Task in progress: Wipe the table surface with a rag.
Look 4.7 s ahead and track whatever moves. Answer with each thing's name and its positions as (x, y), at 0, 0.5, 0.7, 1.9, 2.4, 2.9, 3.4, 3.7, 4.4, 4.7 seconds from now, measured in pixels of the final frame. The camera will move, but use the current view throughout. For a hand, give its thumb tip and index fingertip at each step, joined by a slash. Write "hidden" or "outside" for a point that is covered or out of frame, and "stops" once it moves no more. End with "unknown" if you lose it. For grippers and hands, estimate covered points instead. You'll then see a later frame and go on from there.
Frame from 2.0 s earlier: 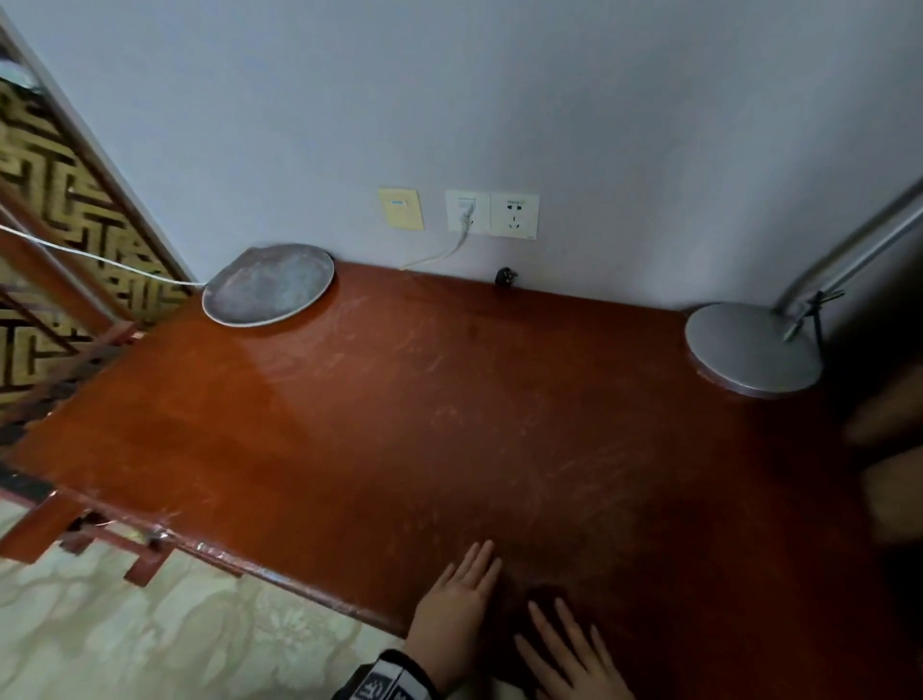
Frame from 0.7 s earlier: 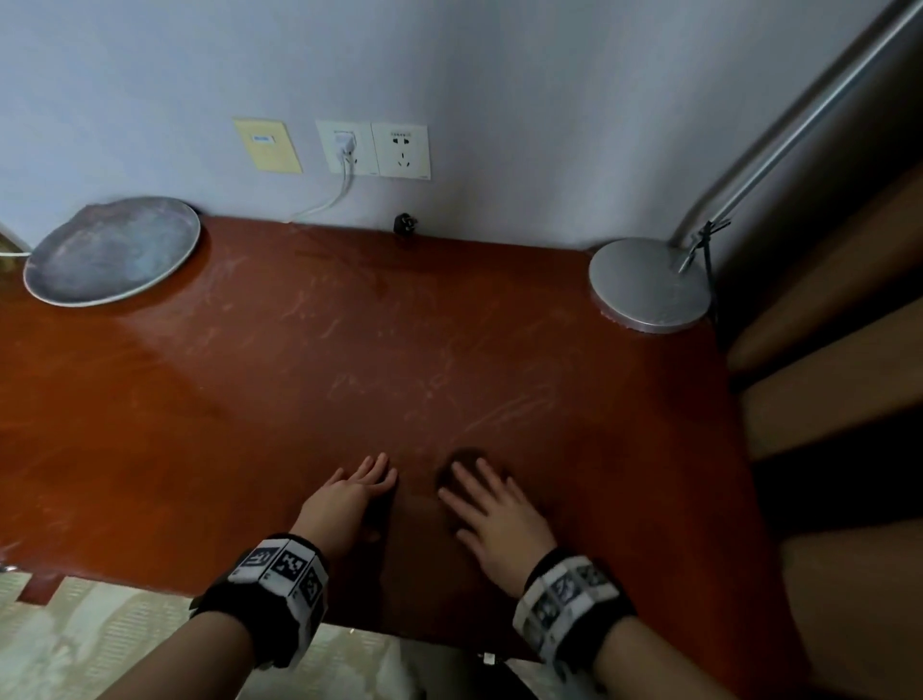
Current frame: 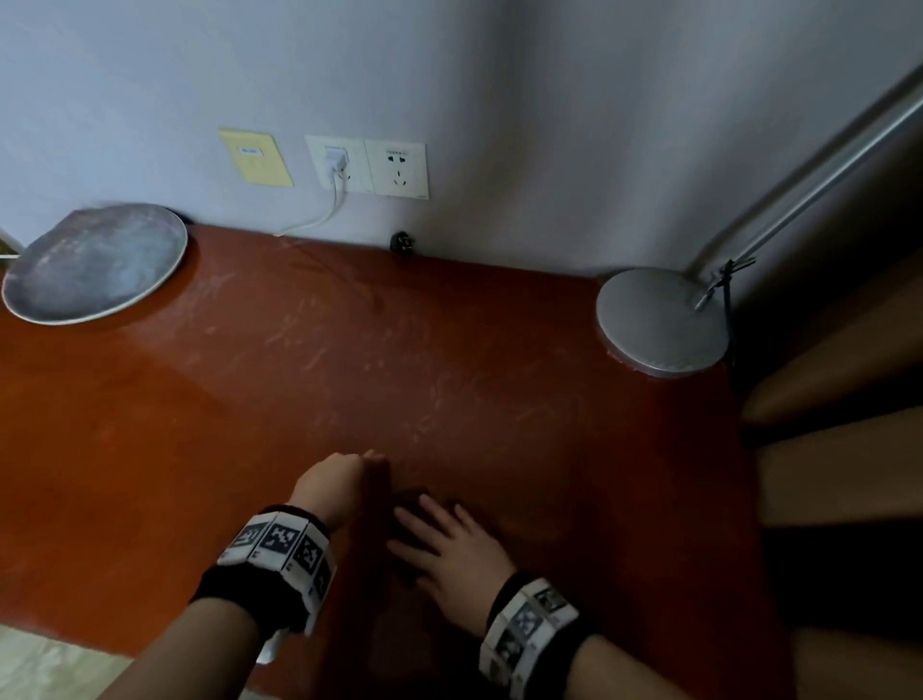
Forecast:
reddish-brown rag: (425, 520) (451, 461) (530, 404) (360, 417) (378, 423) (417, 339) (464, 310) (475, 304) (384, 327) (399, 327)
left hand: (354, 488)/(379, 461) (388, 481)/(402, 404) (367, 459)/(390, 392) (310, 399)/(338, 342) (310, 384)/(339, 332) (292, 385)/(314, 320) (335, 336)/(356, 292) (373, 318)/(390, 278) (351, 318)/(369, 277) (387, 342)/(404, 302)
right hand: (418, 581)/(387, 547) (427, 511)/(421, 484) (509, 427)/(508, 395) (344, 457)/(336, 438) (335, 473)/(350, 441) (377, 362)/(390, 331) (444, 323)/(450, 297) (443, 318)/(452, 293) (353, 358)/(344, 330) (400, 338)/(389, 311)

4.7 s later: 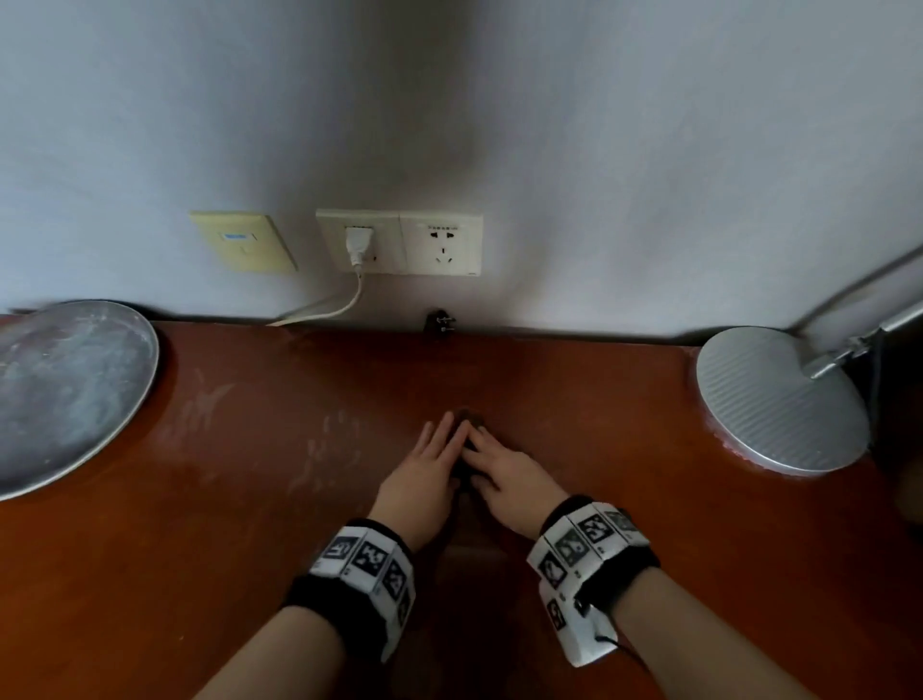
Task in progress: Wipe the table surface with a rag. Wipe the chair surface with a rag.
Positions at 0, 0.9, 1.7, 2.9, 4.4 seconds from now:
reddish-brown rag: (467, 450) (341, 530) (205, 427) (240, 681) outside
left hand: (451, 469)/(464, 411) (313, 545)/(370, 526) (187, 442)/(218, 402) (225, 672)/(282, 631) outside
right hand: (472, 469)/(449, 428) (366, 508)/(387, 457) (406, 530)/(440, 488) (289, 695)/(314, 622) outside

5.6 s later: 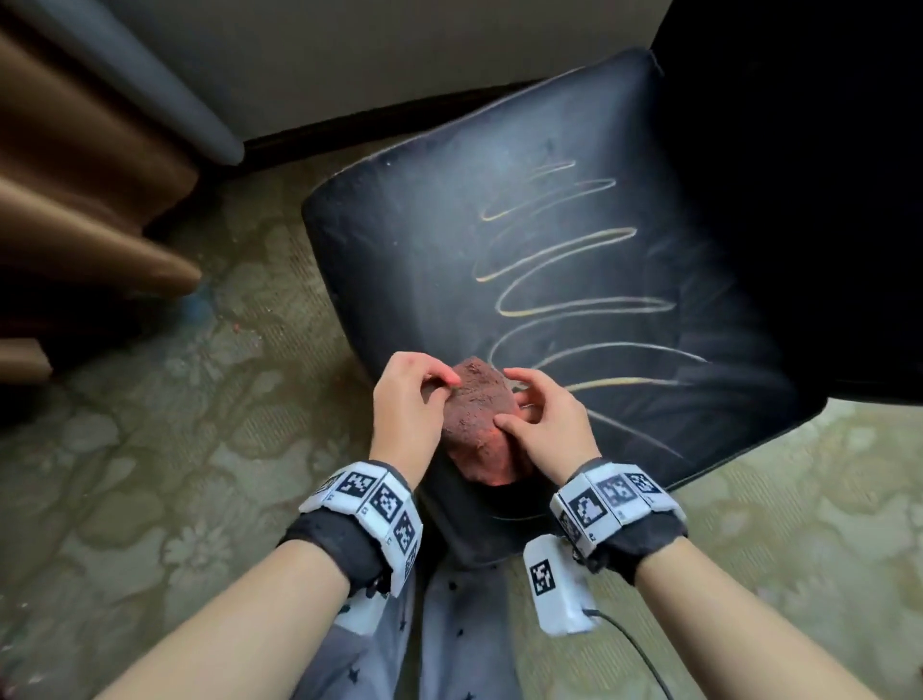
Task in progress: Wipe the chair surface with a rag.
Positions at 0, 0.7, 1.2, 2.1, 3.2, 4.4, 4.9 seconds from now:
reddish-brown rag: (480, 419) (488, 487) (469, 429) (451, 478) (405, 338) (410, 263) (396, 150)
left hand: (440, 390)/(454, 385) (492, 515)/(510, 465) (486, 453)/(480, 395) (470, 496)/(422, 440) (425, 343)/(369, 298) (434, 270)/(375, 225) (410, 153)/(358, 118)
right hand: (496, 418)/(497, 374) (541, 437)/(543, 366) (537, 429)/(544, 362) (528, 420)/(538, 360) (486, 326)/(486, 215) (493, 324)/(488, 227) (503, 246)/(488, 148)

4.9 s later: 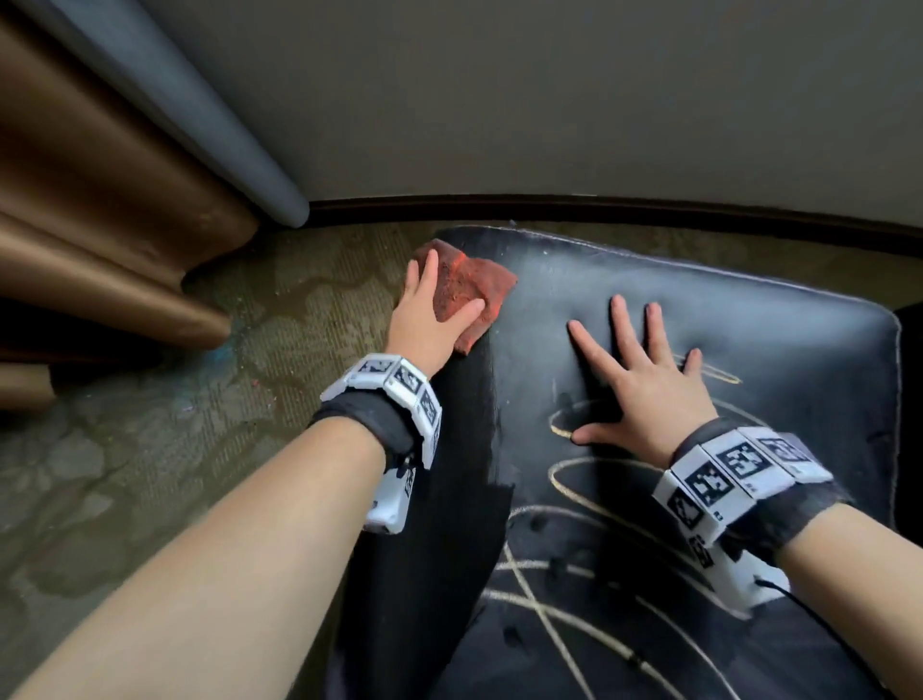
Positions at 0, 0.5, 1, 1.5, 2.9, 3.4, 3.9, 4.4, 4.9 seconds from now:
reddish-brown rag: (464, 292) (486, 242) (504, 255) (529, 319) (567, 254) (641, 264) (641, 279) (540, 354) (534, 389)
left hand: (480, 302)/(431, 247) (501, 246)/(463, 198) (515, 276)/(494, 212) (524, 316)/(511, 230) (484, 392)/(464, 271) (486, 391)/(465, 270) (469, 441)/(473, 302) (461, 459)/(466, 318) (460, 459)/(462, 320)
right hand: (567, 437)/(574, 318) (568, 437)/(589, 316) (562, 437)/(579, 317) (578, 343)/(581, 290) (553, 270)/(537, 227) (610, 285)/(614, 230) (603, 307)/(621, 244) (539, 395)/(519, 369) (523, 428)/(506, 393)

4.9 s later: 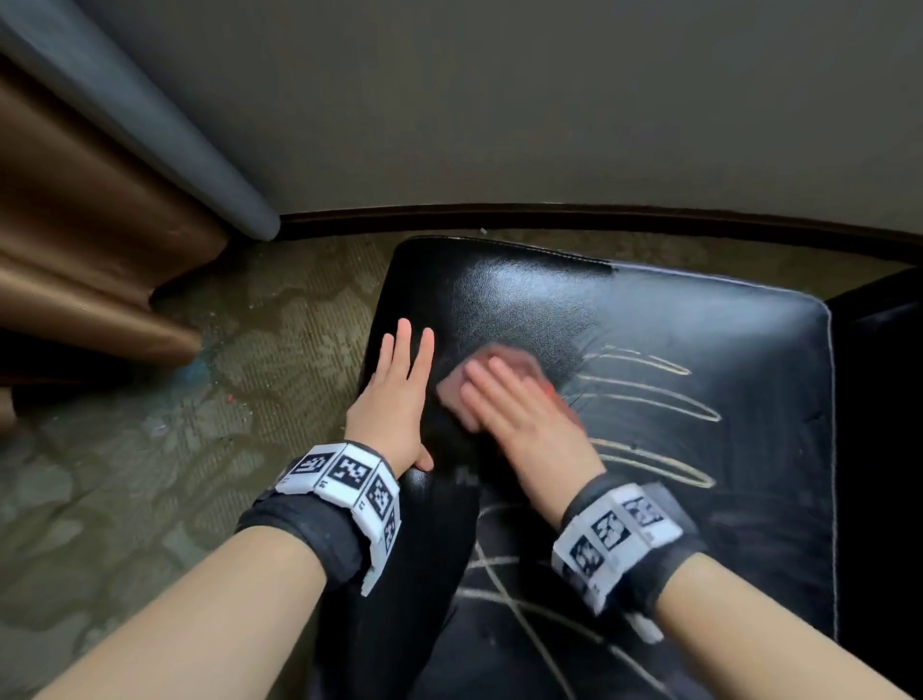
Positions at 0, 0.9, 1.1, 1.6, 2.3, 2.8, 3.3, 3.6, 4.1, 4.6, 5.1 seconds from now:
reddish-brown rag: (500, 390) (533, 393) (650, 308) (667, 283) (718, 313) (766, 322) (768, 337) (764, 362) (567, 435) (525, 481) (561, 468)
left hand: (431, 461)/(428, 325) (464, 454)/(472, 315) (515, 440)/(514, 309) (510, 440)/(513, 313) (513, 436)/(516, 311) (512, 437)/(516, 311) (512, 435)/(515, 310) (512, 443)/(512, 312) (501, 486)/(514, 358) (482, 484)/(511, 373) (470, 510)/(508, 373)
right hand: (490, 428)/(474, 395) (511, 434)/(498, 402) (639, 343)/(621, 293) (658, 316)/(640, 253) (690, 331)/(698, 279) (723, 339)/(743, 287) (737, 358)/(751, 304) (759, 410)/(745, 335) (551, 481)/(531, 442) (496, 528)/(481, 482) (550, 505)/(527, 457)

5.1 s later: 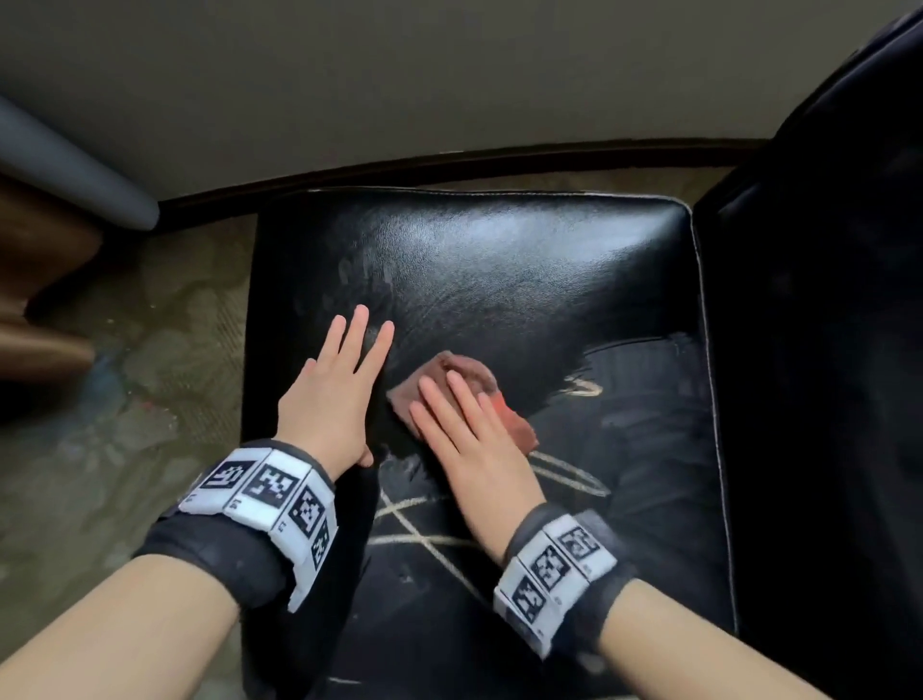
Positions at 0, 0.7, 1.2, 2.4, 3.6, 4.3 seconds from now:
reddish-brown rag: (457, 403) (567, 385) (627, 400) (379, 542) (324, 646) (395, 671)
left hand: (372, 460)/(388, 318) (371, 458)/(387, 317) (372, 452)/(383, 335) (329, 612)/(313, 482) (242, 625)/(307, 525) (309, 603)/(307, 511)
right hand: (448, 439)/(424, 399) (570, 435)/(542, 385) (585, 470)/(600, 379) (350, 617)/(339, 574) outside/(288, 674) outside/(356, 681)

